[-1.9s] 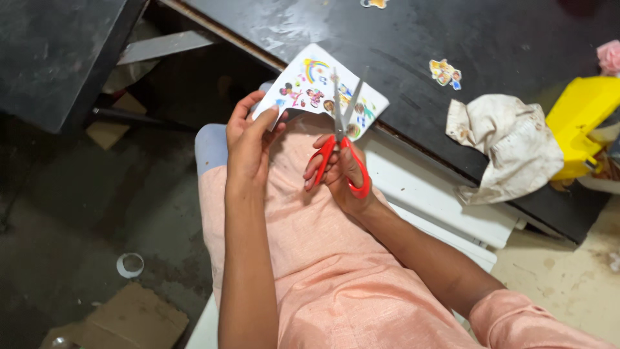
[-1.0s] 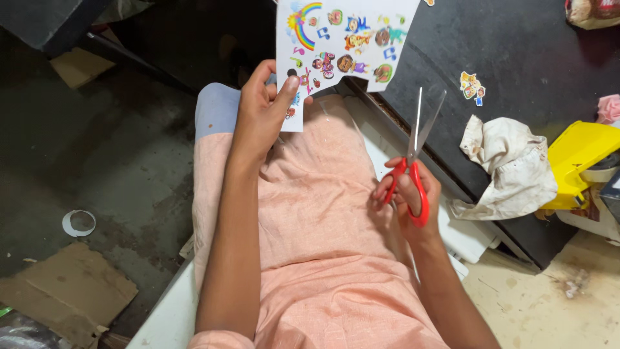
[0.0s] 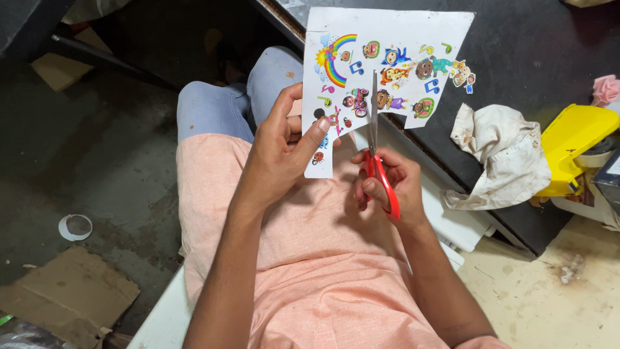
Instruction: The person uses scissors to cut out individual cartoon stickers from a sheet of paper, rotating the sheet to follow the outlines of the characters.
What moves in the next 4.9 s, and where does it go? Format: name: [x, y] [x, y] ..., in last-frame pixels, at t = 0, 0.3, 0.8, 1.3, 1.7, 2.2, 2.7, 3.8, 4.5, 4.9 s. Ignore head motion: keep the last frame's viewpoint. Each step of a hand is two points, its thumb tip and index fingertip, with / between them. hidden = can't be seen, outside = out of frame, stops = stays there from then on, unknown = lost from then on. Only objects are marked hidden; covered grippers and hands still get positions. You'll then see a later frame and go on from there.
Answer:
red-handled scissors: [375, 163] [372, 161] [375, 156] [374, 152] [374, 151] [384, 153] [387, 156] [406, 129] [386, 163] [380, 184]
sticker sheet with rainbow: [374, 74] [371, 72] [379, 84] [377, 90] [374, 86] [378, 95] [381, 101] [358, 96] [339, 101] [312, 98]
left hand: [327, 123]/[321, 90] [324, 120]/[314, 85] [333, 132]/[323, 91] [335, 138]/[327, 105] [337, 139]/[331, 114] [345, 149]/[340, 122] [347, 151]/[343, 126] [363, 129]/[343, 95] [309, 118]/[305, 87] [261, 111]/[260, 81]
right hand: [364, 184]/[356, 161] [361, 184]/[357, 161] [373, 180]/[356, 160] [376, 178]/[354, 158] [377, 175]/[355, 157] [389, 176]/[359, 154] [383, 167]/[362, 153] [409, 138]/[387, 139] [391, 192]/[371, 170] [383, 218]/[366, 187]

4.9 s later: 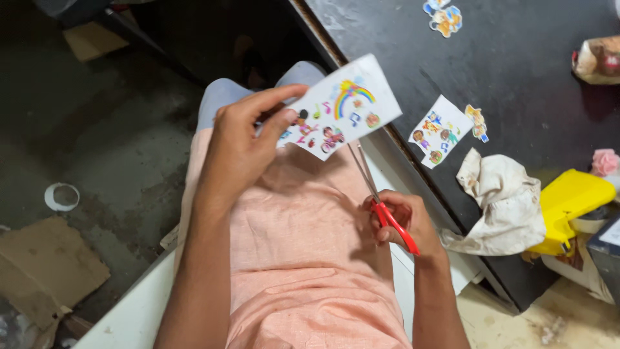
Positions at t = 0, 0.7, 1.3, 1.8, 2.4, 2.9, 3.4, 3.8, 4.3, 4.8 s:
red-handled scissors: [379, 206] [376, 195] [372, 198] [375, 200] [375, 211] [373, 220] [399, 185] [369, 174] [380, 195] [384, 179]
sticker sheet with rainbow: [341, 111] [361, 137] [362, 149] [368, 160] [366, 173] [352, 190] [413, 119] [380, 93] [378, 93] [401, 126]
left hand: [292, 110]/[298, 84] [318, 132]/[331, 111] [320, 137]/[335, 117] [329, 137]/[352, 118] [326, 143]/[355, 134] [338, 159]/[358, 147] [344, 79]/[336, 60] [354, 109]/[357, 117] [343, 115]/[341, 95] [360, 144]/[363, 136]
right hand: [377, 236]/[363, 206] [374, 225]/[364, 197] [378, 228]/[359, 200] [386, 231]/[363, 205] [385, 237]/[365, 213] [383, 247]/[365, 218] [403, 218]/[372, 185] [383, 204]/[358, 180] [389, 226]/[376, 197] [393, 211]/[371, 180]

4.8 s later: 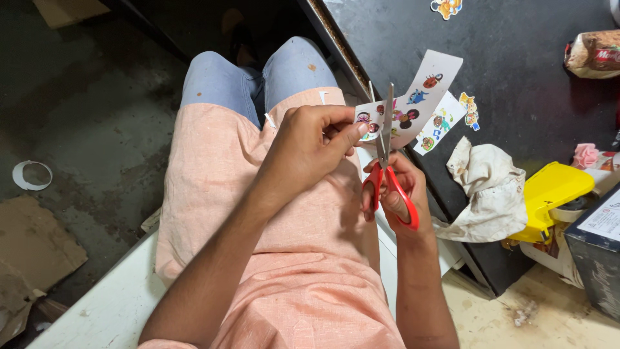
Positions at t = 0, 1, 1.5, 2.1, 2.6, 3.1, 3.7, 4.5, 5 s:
red-handled scissors: [385, 167] [384, 172] [383, 174] [388, 180] [384, 182] [386, 179] [401, 136] [440, 123] [431, 119]
sticker sheet with rainbow: [407, 111] [410, 117] [410, 123] [413, 134] [406, 148] [408, 137] [409, 116] [387, 107] [387, 107]
small girl-on-bicycle sticker: hidden hidden hidden hidden hidden hidden [389, 111] [383, 137] [368, 139]
left hand: [365, 128]/[367, 121] [366, 136]/[365, 146] [366, 142]/[364, 155] [364, 147]/[363, 156] [356, 156]/[355, 164] [362, 152]/[365, 155] [393, 114]/[391, 114] [389, 140]/[388, 99] [358, 131]/[362, 108]
right hand: [394, 198]/[370, 168] [386, 205]/[373, 170] [387, 209]/[373, 172] [389, 213]/[377, 177] [387, 213]/[371, 183] [388, 206]/[370, 183] [404, 142]/[377, 137] [404, 131]/[412, 113] [392, 129]/[402, 112]

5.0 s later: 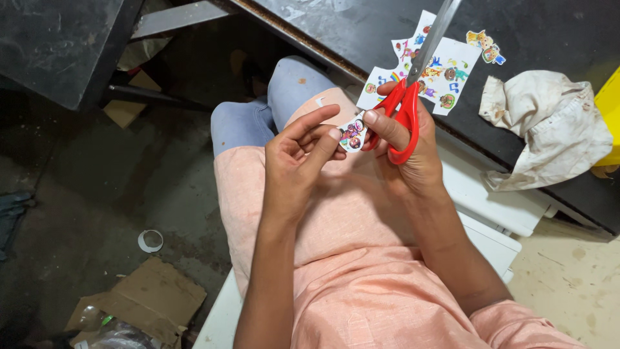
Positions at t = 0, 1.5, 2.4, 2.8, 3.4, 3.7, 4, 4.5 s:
red-handled scissors: [411, 85] [349, 165] [350, 160] [349, 160] [348, 160] stops
small girl-on-bicycle sticker: [353, 135] [319, 127] [323, 121] [324, 121] [320, 122] [320, 124] stops
left hand: [335, 135]/[335, 109] [314, 132]/[308, 114] [323, 135]/[315, 110] [326, 134]/[314, 114] [323, 137]/[313, 118] [322, 137]/[313, 119] [324, 142]/[319, 120] [324, 142]/[319, 120]
right hand: [370, 116]/[381, 90] [359, 203]/[334, 167] [355, 195]/[330, 162] [360, 193]/[328, 155] [351, 192]/[327, 155] [349, 196]/[330, 159] [358, 199]/[333, 161] [362, 204]/[333, 163]

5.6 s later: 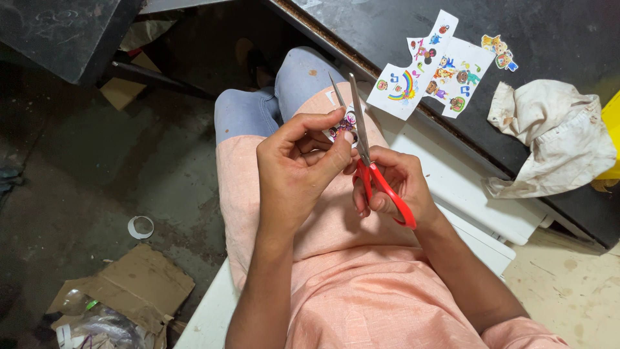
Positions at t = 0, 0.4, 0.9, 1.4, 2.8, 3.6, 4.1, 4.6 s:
red-handled scissors: [367, 165] [367, 167] [367, 169] [370, 166] [374, 154] [369, 153] [373, 157] [371, 159]
small girl-on-bicycle sticker: [345, 126] [343, 130] [346, 140] [351, 137] [363, 128] [357, 124] [357, 130] [352, 132]
left hand: [348, 138]/[343, 115] [346, 142]/[345, 116] [344, 142]/[348, 124] [349, 145]/[348, 126] [358, 137]/[338, 109] [355, 136]/[343, 97] [357, 141]/[348, 102] [354, 141]/[346, 101]
right hand: [380, 203]/[349, 161] [380, 207]/[350, 166] [390, 210]/[352, 172] [394, 206]/[345, 173] [387, 194]/[346, 154] [377, 193]/[353, 160] [388, 200]/[351, 150] [380, 206]/[356, 166]

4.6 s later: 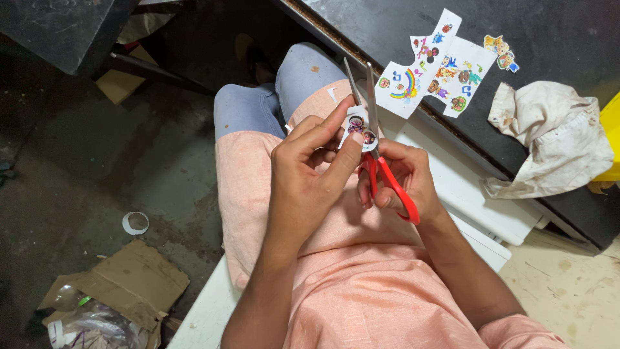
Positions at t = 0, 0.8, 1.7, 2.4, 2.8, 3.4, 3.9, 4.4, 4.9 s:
small girl-on-bicycle sticker: [359, 129] [357, 131] [357, 135] [361, 134] [365, 131] [362, 133] [361, 137] [356, 142] [357, 146]
left hand: [361, 138]/[354, 98] [351, 139]/[348, 118] [353, 141]/[352, 121] [357, 139]/[347, 125] [362, 137]/[349, 127] [356, 140]/[349, 128] [357, 143]/[354, 129] [351, 147]/[349, 133] [354, 149]/[354, 134]
right hand: [385, 204]/[360, 165] [389, 206]/[357, 169] [389, 205]/[355, 166] [390, 197]/[352, 165] [387, 192]/[349, 153] [382, 197]/[352, 160] [388, 199]/[355, 163] stops

